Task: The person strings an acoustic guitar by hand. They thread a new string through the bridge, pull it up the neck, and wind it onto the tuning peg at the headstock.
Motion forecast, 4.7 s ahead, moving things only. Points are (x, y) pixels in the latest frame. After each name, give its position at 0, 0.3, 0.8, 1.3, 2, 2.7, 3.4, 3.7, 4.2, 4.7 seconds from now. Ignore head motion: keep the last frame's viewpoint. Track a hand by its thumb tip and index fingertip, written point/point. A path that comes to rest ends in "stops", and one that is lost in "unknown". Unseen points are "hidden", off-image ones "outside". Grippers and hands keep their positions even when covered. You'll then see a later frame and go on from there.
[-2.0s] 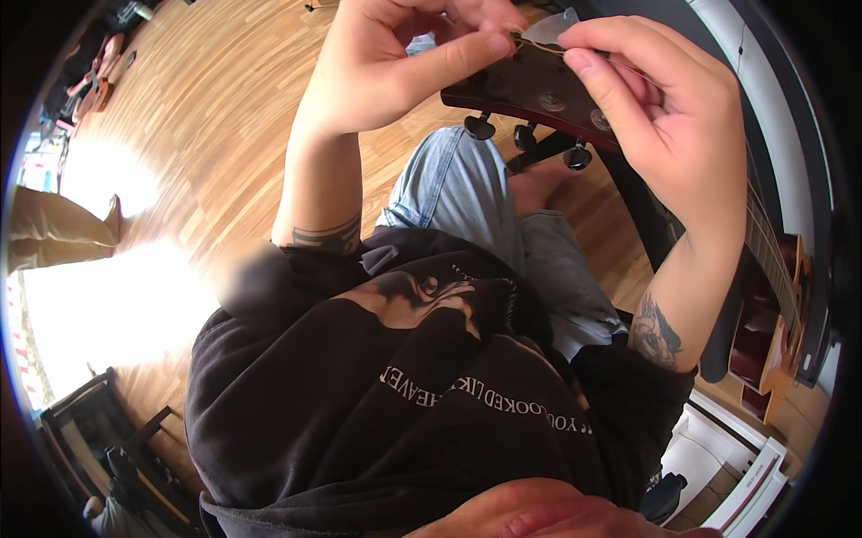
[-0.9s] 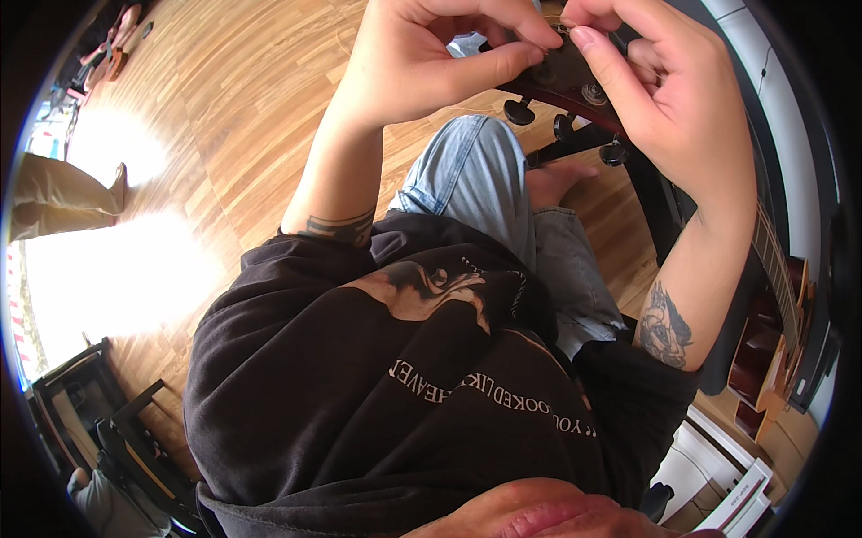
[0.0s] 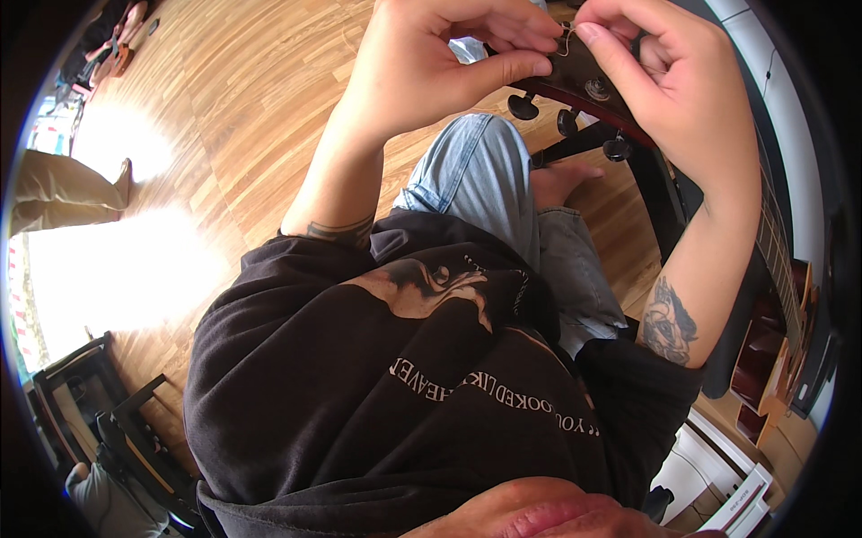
dark red acoustic guitar: (579, 71) (587, 71) (586, 71) (584, 71) (590, 70) (595, 74) stops
bronze guitar string: (568, 32) (593, 41) (590, 34) (606, 59) (610, 59) stops
left hand: (535, 63)/(543, 29) (526, 56)/(539, 36) (525, 60)/(542, 41) (529, 115)/(515, 85) (512, 100)/(538, 133) (512, 97)/(534, 149) (515, 92)/(538, 124) (531, 103)/(540, 126) (516, 88)/(540, 127) (513, 93)/(521, 121)
right hand: (589, 30)/(594, 31) (624, 53)/(637, 69) (621, 57)/(647, 78) (657, 79)/(692, 120) (664, 81)/(694, 121) (666, 85)/(695, 123) stops

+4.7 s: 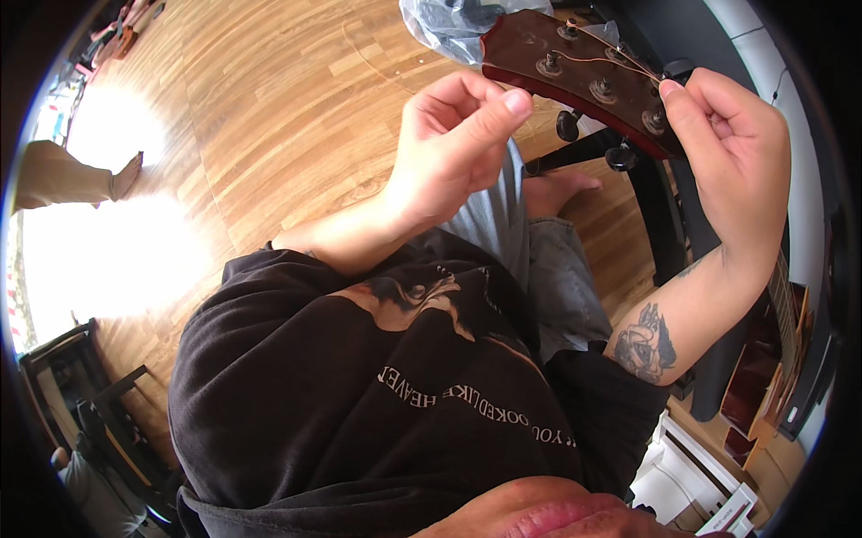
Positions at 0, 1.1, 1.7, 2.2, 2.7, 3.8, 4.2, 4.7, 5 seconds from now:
left hand: (498, 88)/(505, 118) (504, 93)/(511, 139) (496, 87)/(510, 153) (562, 90)/(565, 61) (533, 118)/(521, 120) (502, 92)/(534, 120) (505, 92)/(531, 110) (514, 94)/(522, 123) (506, 96)/(535, 126)
right hand: (666, 85)/(700, 134) (662, 63)/(723, 137) (672, 77)/(735, 150) (671, 68)/(729, 141) unknown

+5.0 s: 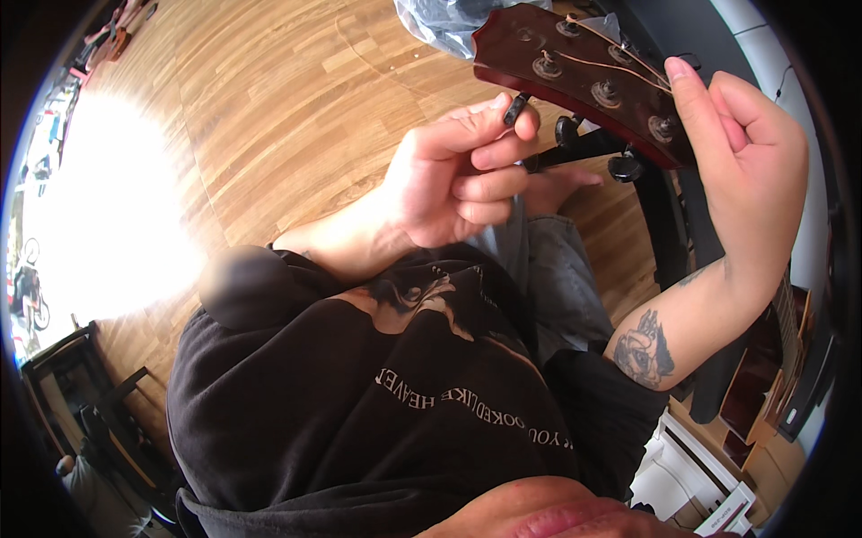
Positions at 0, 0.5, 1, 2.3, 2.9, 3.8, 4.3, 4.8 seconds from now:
left hand: (495, 97)/(525, 128) (489, 85)/(524, 127) (504, 99)/(504, 119) (496, 95)/(502, 130) (503, 84)/(519, 141) (474, 77)/(515, 143) (507, 106)/(508, 133) (498, 88)/(502, 119)

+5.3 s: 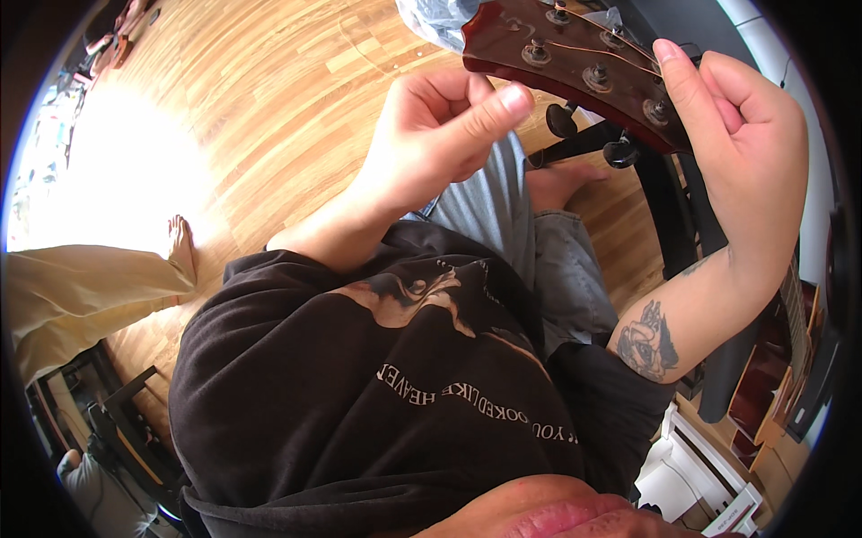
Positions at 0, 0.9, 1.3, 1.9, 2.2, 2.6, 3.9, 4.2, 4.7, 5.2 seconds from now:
dark red acoustic guitar: (583, 61) (582, 59) (579, 57) (578, 56) (580, 57) (583, 63) (592, 76) (594, 75) (588, 68) (588, 64)
bronze guitar string: (606, 52) (604, 50) (602, 49) (600, 50) (602, 54) (604, 55) (615, 77) (617, 72) (609, 65) (610, 61)
black tuning peg knob: hidden hidden (500, 99) (495, 98) (506, 90) (498, 94) (516, 121) (517, 116) (512, 110) (509, 106)
left hand: (505, 77)/(501, 131) (524, 83)/(497, 145) (472, 73)/(470, 139) (456, 82)/(499, 144) (472, 74)/(487, 120) (482, 127)/(493, 106) (484, 90)/(466, 184) (517, 121)/(486, 125) (483, 92)/(451, 107) (516, 111)/(530, 83)
right hand: (665, 58)/(725, 125) (663, 57)/(720, 120) (658, 56)/(719, 124) (658, 55)/(721, 123) (658, 57)/(718, 122) (661, 56)/(720, 121) (676, 67)/(746, 156) (677, 67)/(744, 151) (669, 62)/(736, 139) (667, 61)/(732, 138)

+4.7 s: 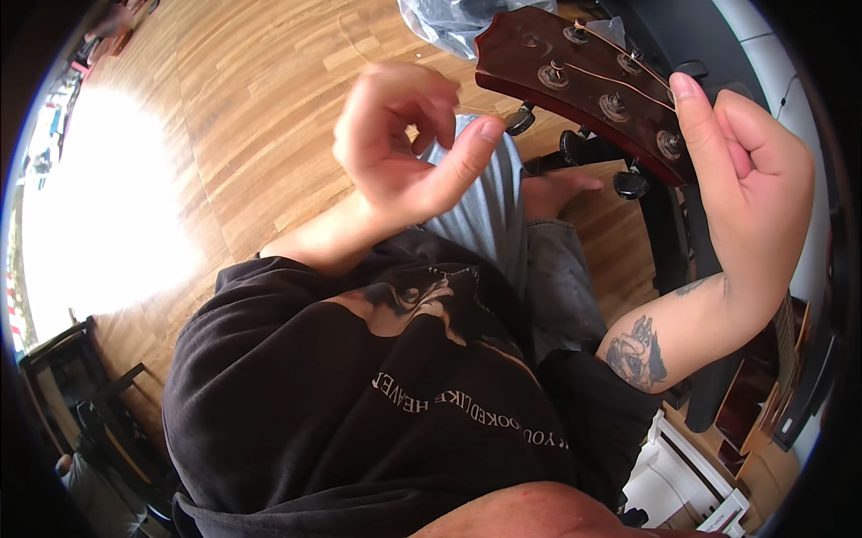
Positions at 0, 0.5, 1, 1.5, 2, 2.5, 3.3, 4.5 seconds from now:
left hand: (491, 103)/(456, 116) (521, 123)/(539, 97) (525, 105)/(498, 71) (525, 119)/(507, 102) (525, 138)/(520, 116) (520, 122)/(501, 133) (541, 112)/(544, 118) (537, 115)/(499, 123)
right hand: (681, 84)/(740, 165) (679, 83)/(736, 164) (682, 80)/(727, 157) (665, 88)/(722, 161) (680, 90)/(732, 164) (682, 92)/(730, 165) stops

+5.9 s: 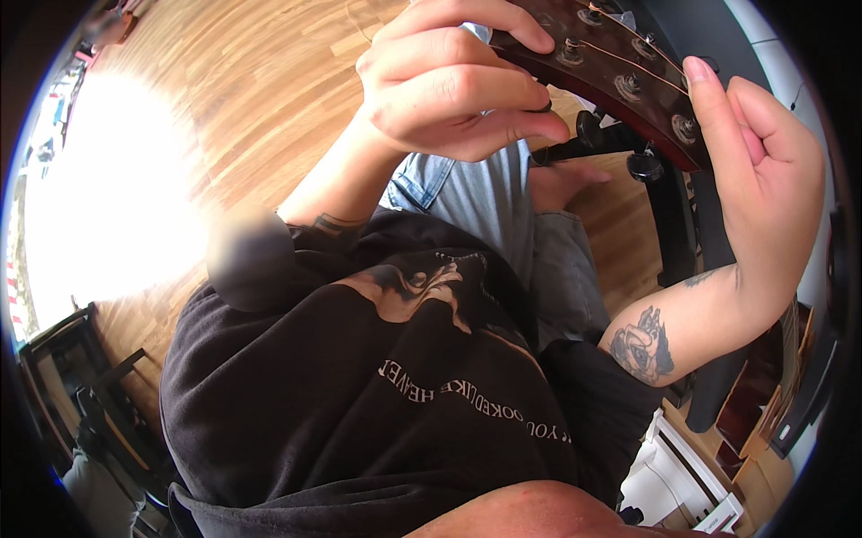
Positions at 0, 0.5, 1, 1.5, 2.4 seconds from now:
left hand: (564, 110)/(542, 95) (543, 88)/(521, 69) (548, 85)/(565, 98) (553, 124)/(509, 81) (545, 64)/(561, 85)
right hand: (695, 76)/(741, 148) (685, 73)/(728, 142) (686, 71)/(736, 149) (686, 76)/(732, 149) (686, 74)/(725, 139)

